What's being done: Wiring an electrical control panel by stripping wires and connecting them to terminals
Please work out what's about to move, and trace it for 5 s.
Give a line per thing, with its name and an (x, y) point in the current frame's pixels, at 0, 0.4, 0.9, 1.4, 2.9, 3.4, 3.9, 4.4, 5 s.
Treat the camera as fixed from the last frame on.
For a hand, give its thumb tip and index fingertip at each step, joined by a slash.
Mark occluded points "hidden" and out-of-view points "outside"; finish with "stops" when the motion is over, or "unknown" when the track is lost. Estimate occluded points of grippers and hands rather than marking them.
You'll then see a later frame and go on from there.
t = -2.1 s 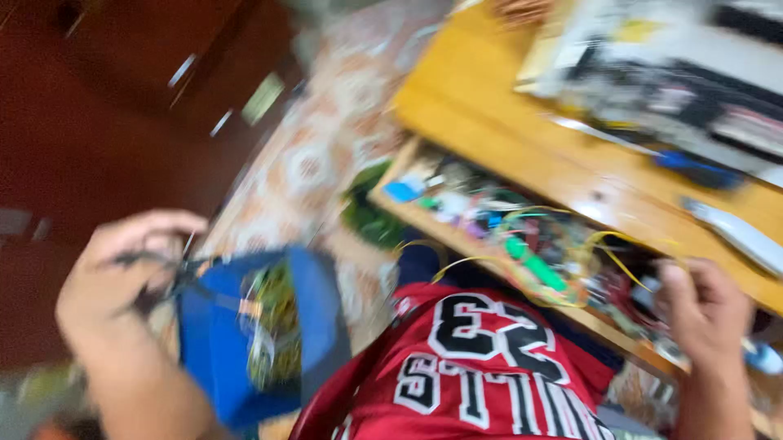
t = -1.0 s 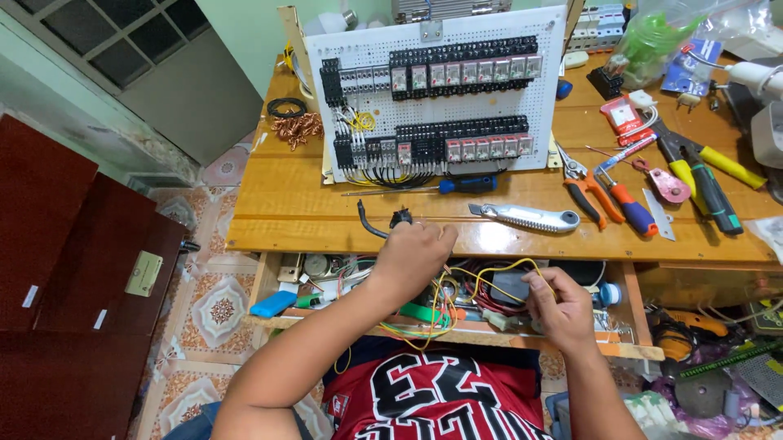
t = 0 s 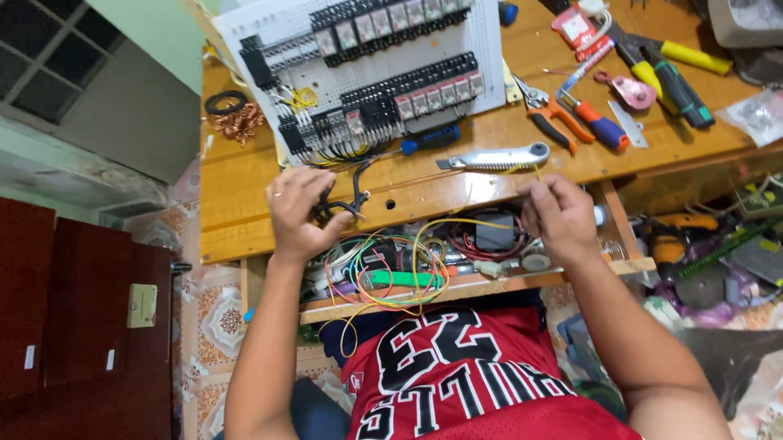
black power cord with plug: (340, 203) (320, 209) stops
long yellow wire: (443, 222) (422, 190) (426, 213) (432, 219) (431, 218) (440, 213) (449, 213) stops
silver utility knife: (495, 159) (495, 159) (495, 159) (495, 159) (495, 159) (480, 165) (472, 162) (461, 168) (455, 171)
left hand: (356, 219)/(334, 179) (411, 181)/(403, 132) (401, 158)/(405, 154) (426, 175)/(429, 166) (408, 166)/(418, 162) (395, 147)/(402, 143) (438, 150)/(441, 149) (436, 160)/(439, 157) (431, 158)/(429, 155)
right hand: (542, 184)/(521, 191) (474, 144)/(459, 159) (423, 181)/(424, 146) (440, 165)/(437, 160) (471, 156)/(474, 130) (477, 176)/(475, 151) (476, 163)/(462, 133) (463, 168)/(446, 145) (455, 173)/(444, 144)

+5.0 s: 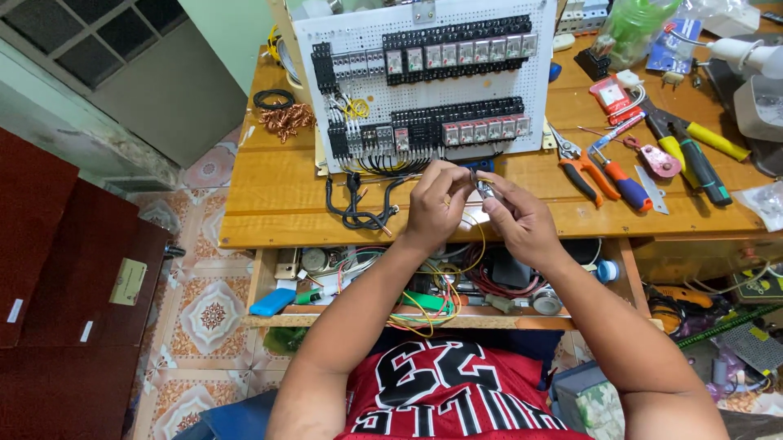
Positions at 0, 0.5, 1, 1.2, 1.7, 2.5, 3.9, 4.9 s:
long yellow wire: (482, 238) (485, 250) (442, 254) (437, 256) (438, 258) (442, 262) (467, 257) (470, 267)
silver utility knife: (492, 196) (490, 202) (494, 203) (495, 205) (497, 208) (505, 219) (534, 196) (534, 196)
left hand: (470, 180)/(470, 176) (471, 181)/(472, 177) (472, 184)/(475, 184) (471, 185)/(475, 186) (472, 187)/(479, 191) (469, 199)/(474, 220) (484, 198)/(489, 201) (491, 239)/(483, 246)
right hand: (490, 198)/(484, 170) (480, 206)/(474, 176) (484, 210)/(480, 182) (485, 212)/(482, 184) (487, 216)/(482, 188) (495, 228)/(482, 201) (494, 206)/(497, 200) (484, 246)/(502, 266)

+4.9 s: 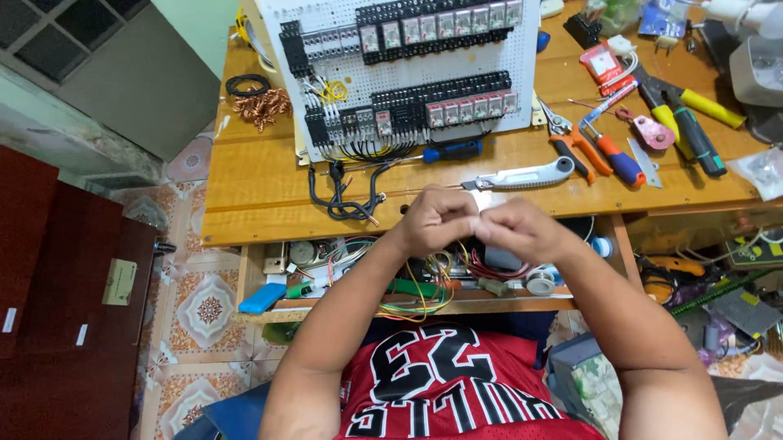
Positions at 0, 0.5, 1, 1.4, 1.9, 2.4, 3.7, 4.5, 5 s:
long yellow wire: (462, 251) (465, 324) (398, 260) (348, 282) (230, 348) (215, 331) (310, 272) (420, 244) (445, 252)
left hand: (483, 221)/(476, 229) (487, 288)/(471, 287) (461, 368)/(439, 369) (358, 352)/(332, 364) (155, 304)/(175, 295) (160, 274)/(181, 260) (407, 193)/(404, 200) (384, 256)/(390, 239) (347, 218)/(327, 178)
right hand: (477, 228)/(496, 248) (487, 297)/(518, 304) (482, 387)/(514, 370) (517, 380)/(548, 365) (394, 181)/(394, 181) (211, 138)/(198, 133) (442, 179)/(452, 175) (552, 214)/(548, 212) (602, 202)/(606, 206)

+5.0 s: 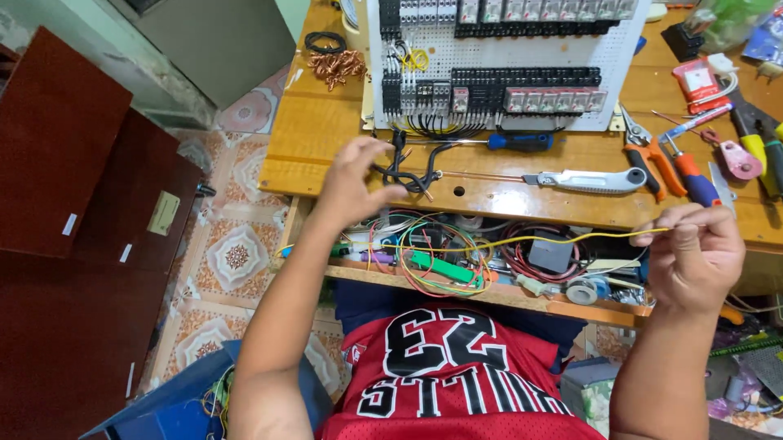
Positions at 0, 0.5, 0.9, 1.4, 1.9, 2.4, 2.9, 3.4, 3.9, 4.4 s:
black power cord with plug: (404, 171) (404, 169) (346, 177) (318, 133) (317, 121) (311, 119) (303, 114) (313, 111) (300, 115) (300, 115)
long yellow wire: (495, 243) (518, 240) (518, 242) (518, 243) (520, 246) (512, 252) (513, 257) (514, 255) (527, 271) (517, 263)
left hand: (407, 190)/(394, 147) (403, 189)/(398, 167) (334, 189)/(338, 178) (302, 148)/(308, 141) (303, 137)/(309, 125) (297, 137)/(302, 125) (291, 134)/(294, 121) (314, 132)/(302, 96) (412, 178)/(414, 160) (541, 235)/(549, 232)
right hand: (682, 223)/(684, 228) (690, 221)/(688, 229) (684, 221)/(683, 229) (681, 219)/(683, 226) (680, 221)/(683, 226) (671, 221)/(674, 227) (668, 223)/(669, 230) (665, 223)/(669, 228) (655, 227)/(659, 225) (588, 221)/(560, 178)

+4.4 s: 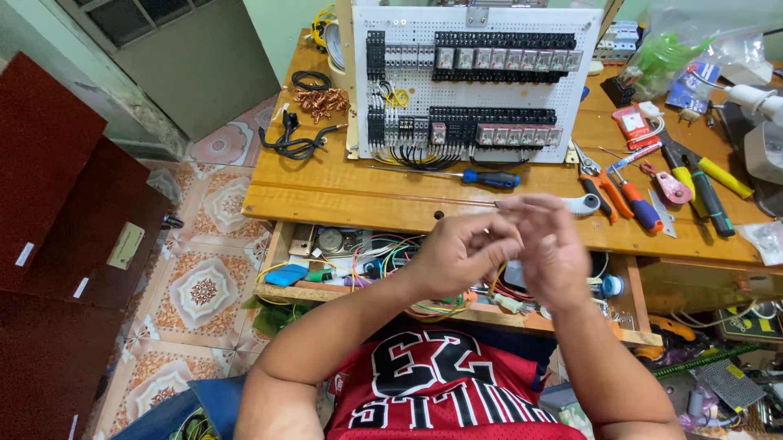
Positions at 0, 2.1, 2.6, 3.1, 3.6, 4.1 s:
long yellow wire: (495, 275) (491, 253) (466, 264) (430, 202) stops
left hand: (516, 248)/(522, 245) (337, 125)/(326, 123) (398, 148)/(395, 152) (417, 186)/(412, 189) (419, 201)/(413, 199) (428, 205)/(427, 202)

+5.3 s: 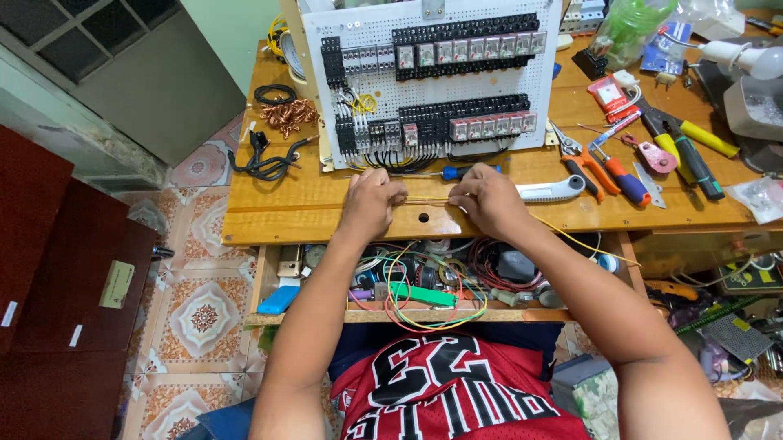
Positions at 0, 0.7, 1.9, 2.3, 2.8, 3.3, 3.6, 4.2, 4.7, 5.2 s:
long yellow wire: (434, 202) (430, 204) (425, 200) (406, 202) (404, 203) (409, 203) (414, 203) (462, 209) (459, 209) (405, 207)
silver utility knife: (541, 191) (541, 191) (541, 191) (541, 191) (541, 191) (541, 191) (541, 191) (517, 193) (492, 186) (422, 210)
left hand: (398, 195)/(403, 199) (393, 203)/(402, 209) (378, 211)/(402, 210) (375, 205)/(390, 202) (368, 206)/(385, 206) (372, 204)/(389, 210) (375, 205)/(391, 211) (378, 205)/(392, 207) (373, 205)/(392, 209) (372, 207)/(389, 210)
right hand: (451, 199)/(452, 199) (456, 202)/(447, 205) (422, 218)/(419, 205) (413, 226)/(413, 204) (412, 232)/(411, 204) (421, 225)/(421, 204) (430, 214)/(432, 202) (517, 207)/(513, 181) (493, 197)/(483, 173) (419, 220)/(412, 202)

